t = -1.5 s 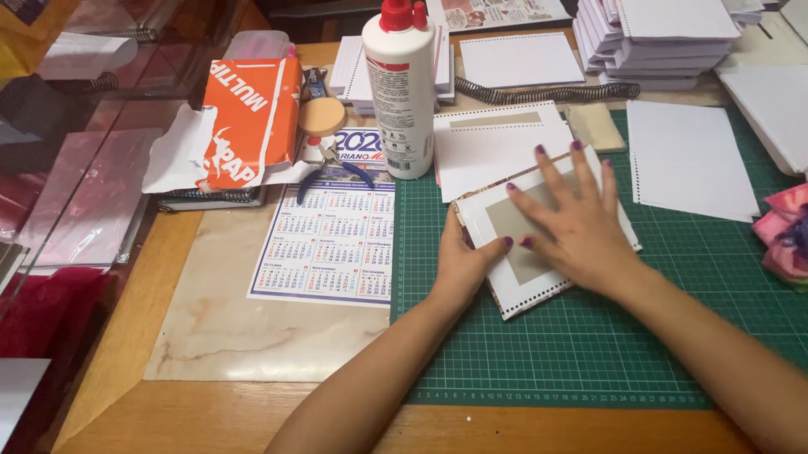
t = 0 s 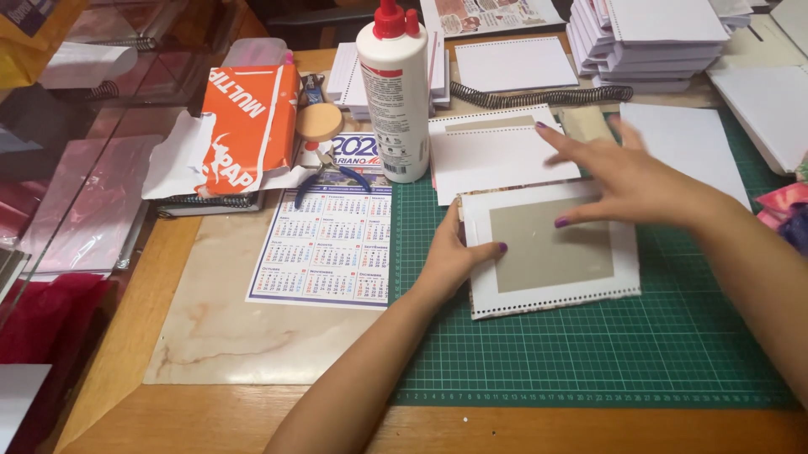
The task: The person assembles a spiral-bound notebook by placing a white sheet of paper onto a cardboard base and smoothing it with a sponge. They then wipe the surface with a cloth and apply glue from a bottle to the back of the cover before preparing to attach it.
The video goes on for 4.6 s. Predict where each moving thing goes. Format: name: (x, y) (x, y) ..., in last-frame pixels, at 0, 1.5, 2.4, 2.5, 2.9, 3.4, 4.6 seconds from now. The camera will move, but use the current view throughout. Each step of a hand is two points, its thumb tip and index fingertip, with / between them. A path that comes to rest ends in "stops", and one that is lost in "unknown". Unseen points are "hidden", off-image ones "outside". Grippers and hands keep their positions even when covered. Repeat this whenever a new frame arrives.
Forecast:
cardboard notebook cover with grey centre and white border: (550, 246) (530, 239) stops
left hand: (503, 248)/(485, 201) (497, 236)/(456, 190) (500, 235)/(461, 189) (505, 237)/(460, 189) (496, 237)/(461, 196) stops
right hand: (556, 225)/(534, 126) (481, 246)/(464, 199) (484, 239)/(459, 201) (482, 250)/(454, 206) (588, 178)/(542, 149) (545, 223)/(528, 176) (536, 204)/(527, 162)

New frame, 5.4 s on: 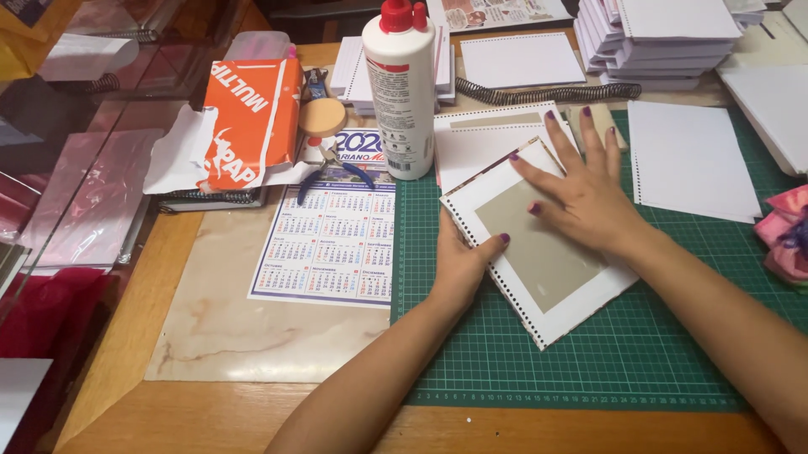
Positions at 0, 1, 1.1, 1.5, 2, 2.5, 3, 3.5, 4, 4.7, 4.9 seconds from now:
cardboard notebook cover with grey centre and white border: (539, 242) (536, 249) (537, 248) (503, 210) (535, 295) (555, 301) stops
pink, green and purple patterned cloth: (785, 233) (785, 233) (785, 233) (785, 233) (785, 233) (785, 233) (785, 233) outside outside outside outside
left hand: (504, 236)/(469, 193) (497, 235)/(473, 198) (499, 236)/(472, 195) (460, 201)/(427, 149) (541, 263)/(568, 244) (573, 264)/(582, 226) (595, 246)/(603, 227) (779, 244)/outside (765, 213)/(774, 229) (741, 225)/(753, 230) (737, 224)/(746, 230)
right hand: (529, 208)/(510, 159) (540, 283)/(508, 225) (548, 288)/(513, 233) (686, 257)/(603, 219) (778, 235)/(658, 216) (741, 196)/(630, 225) (737, 255)/(704, 244) outside outside (784, 282)/(775, 260) (763, 295)/(773, 236)

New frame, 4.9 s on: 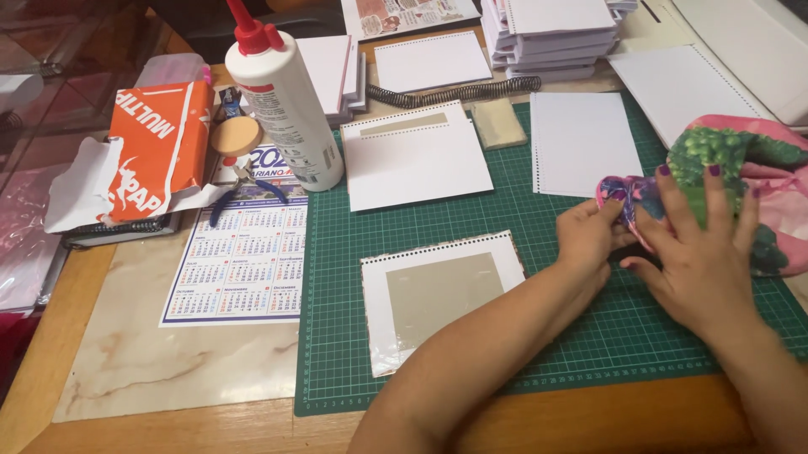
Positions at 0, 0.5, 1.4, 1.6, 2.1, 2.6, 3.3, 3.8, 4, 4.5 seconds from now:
cardboard notebook cover with grey centre and white border: (444, 298) (444, 298) (444, 298) (444, 298) (444, 298) (444, 298) (447, 298) (445, 280) (459, 330) (459, 330)
white hole-punched sheet of paper: (418, 164) (418, 164) (418, 164) (418, 164) (445, 143) (451, 135) (516, 174) (573, 204) (452, 234) (448, 269)
pink, green and purple patterned cloth: (735, 189) (693, 180) (558, 194) stops
left hand: (618, 199)/(625, 204) (677, 233)/(697, 226) (345, 178)/(345, 226) (332, 192)/(347, 192) (327, 202)/(339, 193) (387, 183)/(386, 170) (428, 328)/(430, 277) (431, 322)/(427, 267) (343, 279)/(374, 241) (354, 278)/(363, 257)
right hand: (624, 264)/(636, 208) (665, 188)/(706, 115) (481, 142)/(493, 130) (470, 173)/(494, 126) (538, 170)/(559, 107) (552, 176)/(577, 106) (616, 182)/(615, 138) (610, 204)/(611, 128) (557, 246)/(568, 168) (539, 272)/(541, 210)

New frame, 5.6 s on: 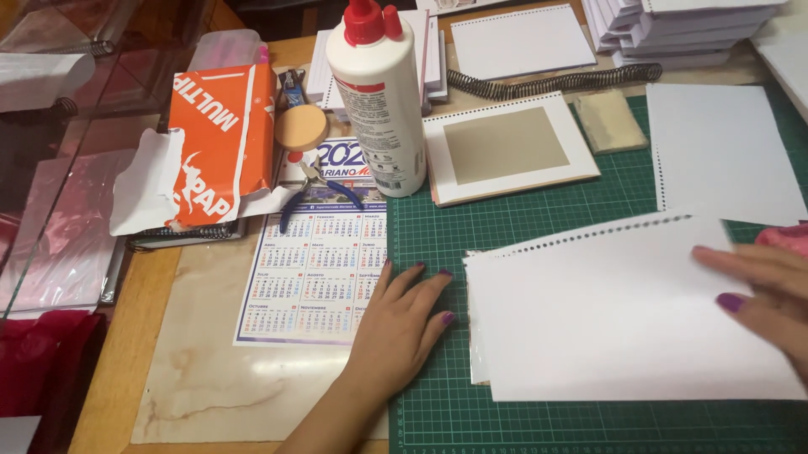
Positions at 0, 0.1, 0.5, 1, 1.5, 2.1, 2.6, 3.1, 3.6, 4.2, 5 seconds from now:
cardboard notebook cover with grey centre and white border: (478, 366) (478, 366) (478, 366) (478, 366) (478, 366) (478, 366) (478, 366) (478, 366) (478, 366) (478, 366) (551, 323)
white hole-punched sheet of paper: (619, 313) (625, 292) (589, 313) (586, 317) (585, 317) (578, 317) (569, 318) (569, 318) (567, 321) (567, 321) (543, 237)
left hand: (449, 314)/(448, 279) (451, 315)/(448, 279) (475, 314)/(470, 273) (494, 327)/(482, 270) (494, 335)/(482, 276) (492, 332)/(482, 277) (488, 333)/(482, 278) (486, 329)/(481, 279) (482, 322)/(484, 274) (460, 291)/(446, 243) (454, 199)/(464, 192)
right hand: (726, 306)/(705, 252) (751, 286)/(732, 224) (677, 317)/(666, 270) (672, 320)/(665, 275) (672, 319)/(662, 276) (672, 315)/(667, 271) (682, 310)/(667, 283) (658, 310)/(642, 277) (663, 302)/(669, 251) (689, 272)/(695, 236) (638, 168)/(654, 104)

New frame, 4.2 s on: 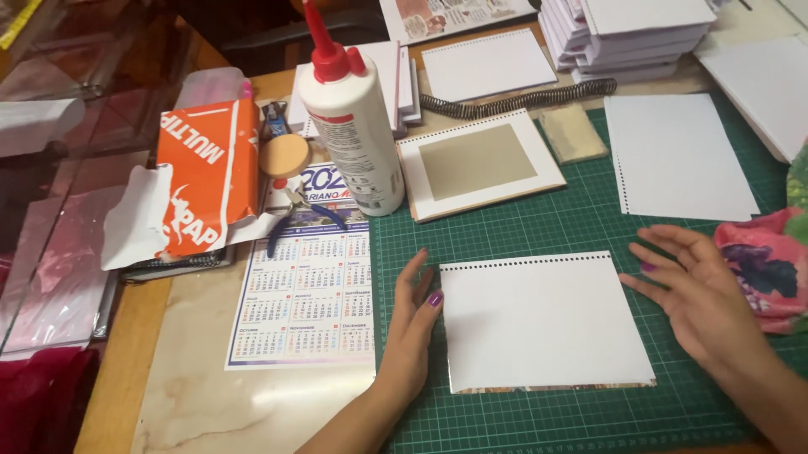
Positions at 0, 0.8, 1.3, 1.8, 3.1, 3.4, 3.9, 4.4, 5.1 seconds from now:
cardboard notebook cover with grey centre and white border: (552, 388) (519, 317) (532, 316) (525, 321) (519, 378) (517, 378) (517, 382) (518, 378) (550, 384)
white hole-punched sheet of paper: (542, 322) (513, 242) (516, 241) (512, 250) (515, 297) (512, 296) (513, 297) (514, 293) (528, 306)
left hand: (437, 298)/(424, 253) (426, 211)/(436, 205) (413, 199)/(427, 200) (420, 206)/(409, 228) (441, 222)/(434, 242) (436, 222)/(437, 237) (434, 222)/(434, 237) (413, 210)/(447, 235) (521, 297)/(507, 298)
right hand: (651, 266)/(653, 232) (592, 173)/(600, 115) (589, 176)/(592, 121) (576, 194)/(565, 154) (567, 239)/(580, 240) (593, 239)/(594, 246) (614, 236)/(576, 246) (605, 234)/(568, 236) (587, 170)/(577, 179)

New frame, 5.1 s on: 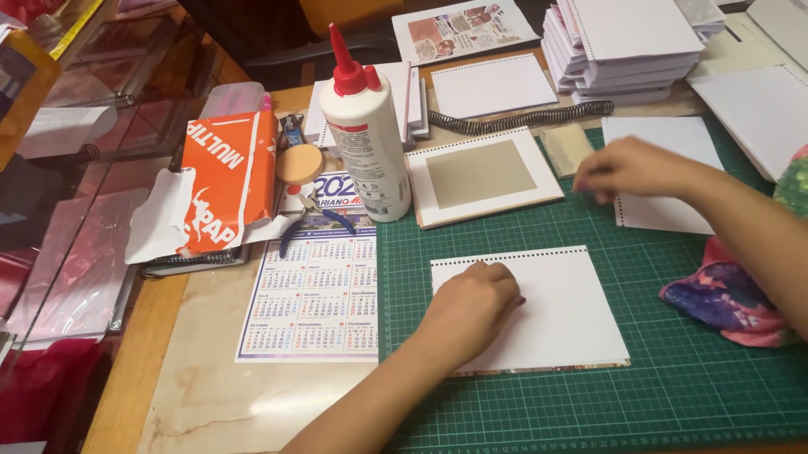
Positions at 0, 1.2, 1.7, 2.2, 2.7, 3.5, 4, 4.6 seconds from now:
beige rectangular sponge: (567, 149) (519, 213) (557, 176) (494, 256) (435, 244) (549, 237) (564, 205) (560, 207)
left hand: (522, 300)/(509, 301) (538, 283)/(526, 213) (555, 326)/(532, 275) (562, 350)/(524, 304) (555, 348)/(527, 298) (551, 347)/(526, 300) (547, 336)/(520, 308) (536, 327)/(519, 307)
right hand: (587, 183)/(578, 192) (514, 193)/(495, 192) (556, 179)/(540, 142) (509, 265)/(500, 250) (449, 256)/(432, 229) (545, 253)/(527, 215) (552, 217)/(545, 185) (548, 170)/(529, 186)

